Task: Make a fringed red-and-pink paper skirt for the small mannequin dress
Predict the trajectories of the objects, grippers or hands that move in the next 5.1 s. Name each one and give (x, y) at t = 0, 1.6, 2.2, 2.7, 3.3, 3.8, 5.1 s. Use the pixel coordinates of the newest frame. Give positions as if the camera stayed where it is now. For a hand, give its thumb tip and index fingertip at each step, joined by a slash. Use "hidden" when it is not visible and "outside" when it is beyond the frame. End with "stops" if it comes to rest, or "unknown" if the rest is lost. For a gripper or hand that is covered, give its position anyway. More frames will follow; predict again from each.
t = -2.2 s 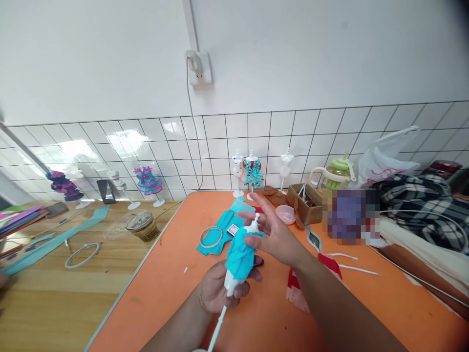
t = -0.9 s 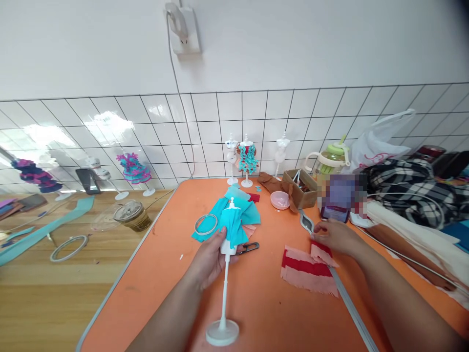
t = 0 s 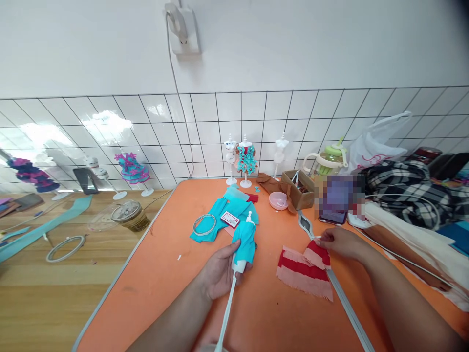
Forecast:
small white mannequin with plain turquoise dress: (242, 251) (245, 253) (272, 259) stops
fringed red-and-pink paper piece: (317, 255) (310, 261) (311, 249) (259, 252) (268, 240) (262, 231) (236, 250)
left hand: (241, 240)/(253, 243) (252, 257)/(242, 235) (258, 255)/(262, 235) (249, 223)/(242, 228) (251, 228)/(247, 206) (248, 246)/(254, 258) (236, 220)/(252, 241)
right hand: (318, 240)/(327, 243) (317, 251)/(323, 259) (310, 234)/(311, 237) (271, 221)/(276, 224) (275, 222)/(271, 224) (265, 242)/(264, 231) (277, 236)/(261, 208)

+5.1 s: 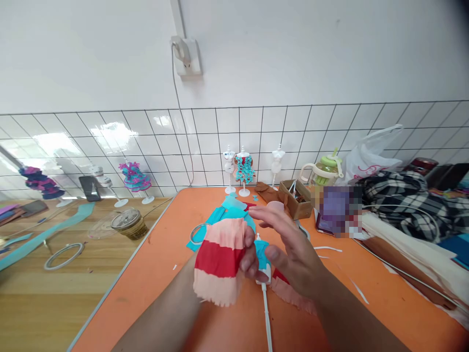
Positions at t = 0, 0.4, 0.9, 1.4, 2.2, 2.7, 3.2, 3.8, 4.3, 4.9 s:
fringed red-and-pink paper piece: (220, 260) (247, 243) (245, 271) (244, 252) (217, 283) (221, 317) (223, 302) (221, 297) stops
left hand: (225, 231)/(243, 251) (241, 216)/(252, 230) (254, 249)/(249, 245) (246, 229)/(245, 233) (217, 248)/(216, 255) (221, 278)/(217, 275) (214, 287)/(216, 280) (224, 257)/(231, 252) (243, 253)/(246, 255) (250, 275)/(259, 274)
right hand: (264, 247)/(250, 219) (264, 227)/(262, 230) (253, 243)/(254, 234) (248, 237)/(253, 244) (244, 247)/(242, 244) (262, 305)/(251, 299) (239, 310)/(232, 306) (338, 263)/(332, 259) unknown

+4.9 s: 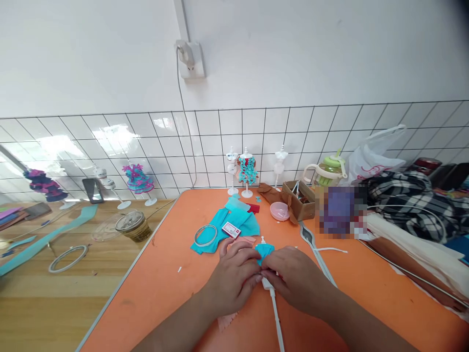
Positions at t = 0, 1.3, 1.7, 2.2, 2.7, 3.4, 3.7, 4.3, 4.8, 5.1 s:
short white tape strip: hidden (245, 246) (242, 236) (246, 240) (250, 252) stops
left hand: (258, 277)/(266, 276) (251, 256)/(253, 236) (233, 271)/(247, 230) (237, 272)/(254, 239) (249, 253)/(255, 246) (247, 252)/(255, 250) (248, 251)/(253, 252) (250, 250)/(252, 260) stops
right hand: (266, 270)/(270, 279) (322, 256)/(323, 252) (292, 247)/(285, 241) (256, 239)/(254, 243) (257, 245)/(256, 248) (251, 248)/(249, 252) (251, 249)/(247, 252) (254, 249)/(249, 248) (255, 250)/(251, 249) (254, 251)/(250, 252)

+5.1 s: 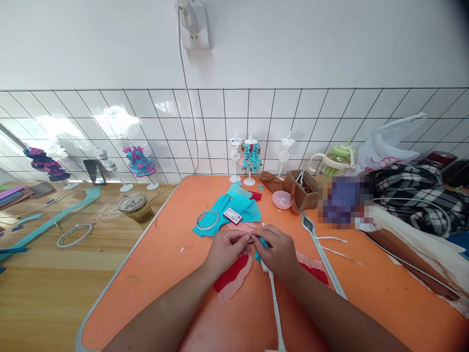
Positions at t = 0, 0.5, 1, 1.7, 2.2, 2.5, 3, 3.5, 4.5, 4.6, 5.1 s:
left hand: (252, 236)/(255, 243) (253, 237)/(254, 244) (251, 238)/(254, 241) (251, 240)/(256, 248) (252, 239)/(255, 244) (244, 230)/(244, 234) (237, 225)/(237, 227) (238, 232)/(238, 227) (248, 238)/(251, 238) (249, 239)/(251, 239) (256, 237)/(254, 242)
right hand: (256, 236)/(251, 236) (257, 238)/(251, 239) (254, 241)/(249, 240) (256, 239)/(252, 241) (256, 232)/(257, 237) (262, 225)/(265, 231) (302, 198)/(304, 201) (328, 186)/(324, 181) (258, 251)/(252, 230) (257, 246)/(253, 230) (257, 240)/(255, 240)

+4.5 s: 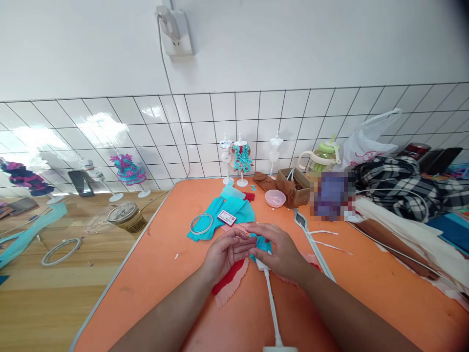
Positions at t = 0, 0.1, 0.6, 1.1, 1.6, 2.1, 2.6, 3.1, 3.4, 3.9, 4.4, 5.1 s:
fringed red-and-pink paper piece: (229, 280) (229, 280) (229, 280) (229, 280) (229, 280) (229, 280) (229, 280) (226, 275) (219, 280) (244, 277) (250, 265) (250, 266)
short white tape strip: hidden hidden (249, 239) (246, 236) (245, 238) (238, 240) (237, 235) hidden hidden hidden hidden hidden
left hand: (241, 239)/(244, 239) (242, 240)/(244, 239) (249, 237)/(247, 243) (237, 232)/(238, 237) (239, 236)/(238, 238) (238, 239)/(238, 247) (230, 237)/(226, 249) (225, 250)/(223, 249) (216, 255)/(214, 252) (241, 247)/(234, 246) (243, 243)/(239, 244) (240, 234)/(243, 243)
right hand: (251, 251)/(244, 230) (251, 247)/(245, 231) (250, 241)/(248, 240) (262, 243)/(254, 240) (254, 241)/(249, 243) (239, 241)/(232, 238) (250, 235)/(245, 237) (250, 240)/(244, 230) (248, 242)/(246, 231) (244, 248)/(241, 251) (245, 245)/(244, 248) (247, 244)/(246, 246)

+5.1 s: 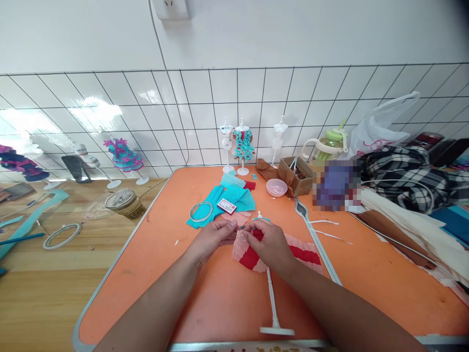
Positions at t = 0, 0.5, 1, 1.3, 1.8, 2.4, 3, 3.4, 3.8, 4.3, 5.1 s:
small white mannequin with plain turquoise dress: (263, 241) (263, 241) (263, 241) (263, 241) (263, 241) (263, 241) (263, 241) (263, 241) (263, 241) (269, 240) (237, 224)
fringed red-and-pink paper piece: (250, 254) (247, 256) (246, 251) (245, 253) (260, 256) (261, 284) (254, 280) (251, 277) (308, 280) (301, 267) (273, 266)
left hand: (240, 222)/(242, 231) (242, 231)/(239, 232) (241, 231)/(238, 232) (242, 231)/(238, 233) (244, 246)/(243, 245) (245, 261)/(248, 231) (247, 257)/(247, 220) (247, 254)/(245, 218) (248, 235)/(244, 236) (270, 239)/(256, 237) (240, 217)/(246, 213)
right hand: (247, 232)/(245, 234) (248, 231)/(246, 228) (257, 231)/(251, 225) (247, 231)/(245, 232) (257, 223)/(241, 228) (251, 251)/(242, 254) (242, 259)/(241, 253) (242, 255)/(244, 254) (289, 256)/(286, 253) (285, 249)/(284, 248) (268, 241)/(268, 238)

